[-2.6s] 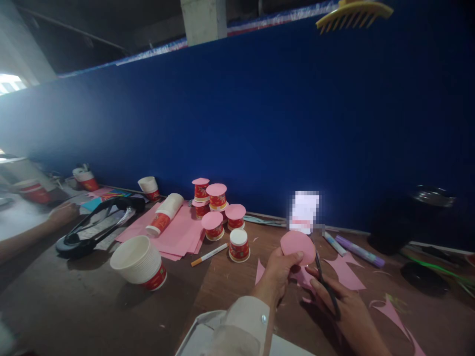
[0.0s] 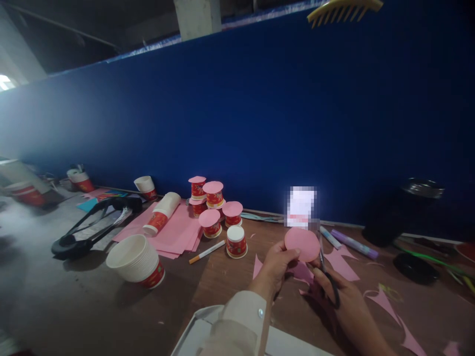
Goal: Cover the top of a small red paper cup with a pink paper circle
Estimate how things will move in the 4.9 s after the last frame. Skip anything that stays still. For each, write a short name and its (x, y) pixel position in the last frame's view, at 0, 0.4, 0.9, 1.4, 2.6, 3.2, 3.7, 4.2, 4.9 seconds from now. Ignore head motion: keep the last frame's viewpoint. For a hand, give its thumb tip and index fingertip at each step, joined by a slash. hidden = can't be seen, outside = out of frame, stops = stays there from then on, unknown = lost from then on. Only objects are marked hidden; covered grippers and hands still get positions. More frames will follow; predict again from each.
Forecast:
right hand: (311, 270)/(306, 265) (308, 273)/(303, 263) (311, 273)/(304, 262) (309, 283)/(307, 271) unknown

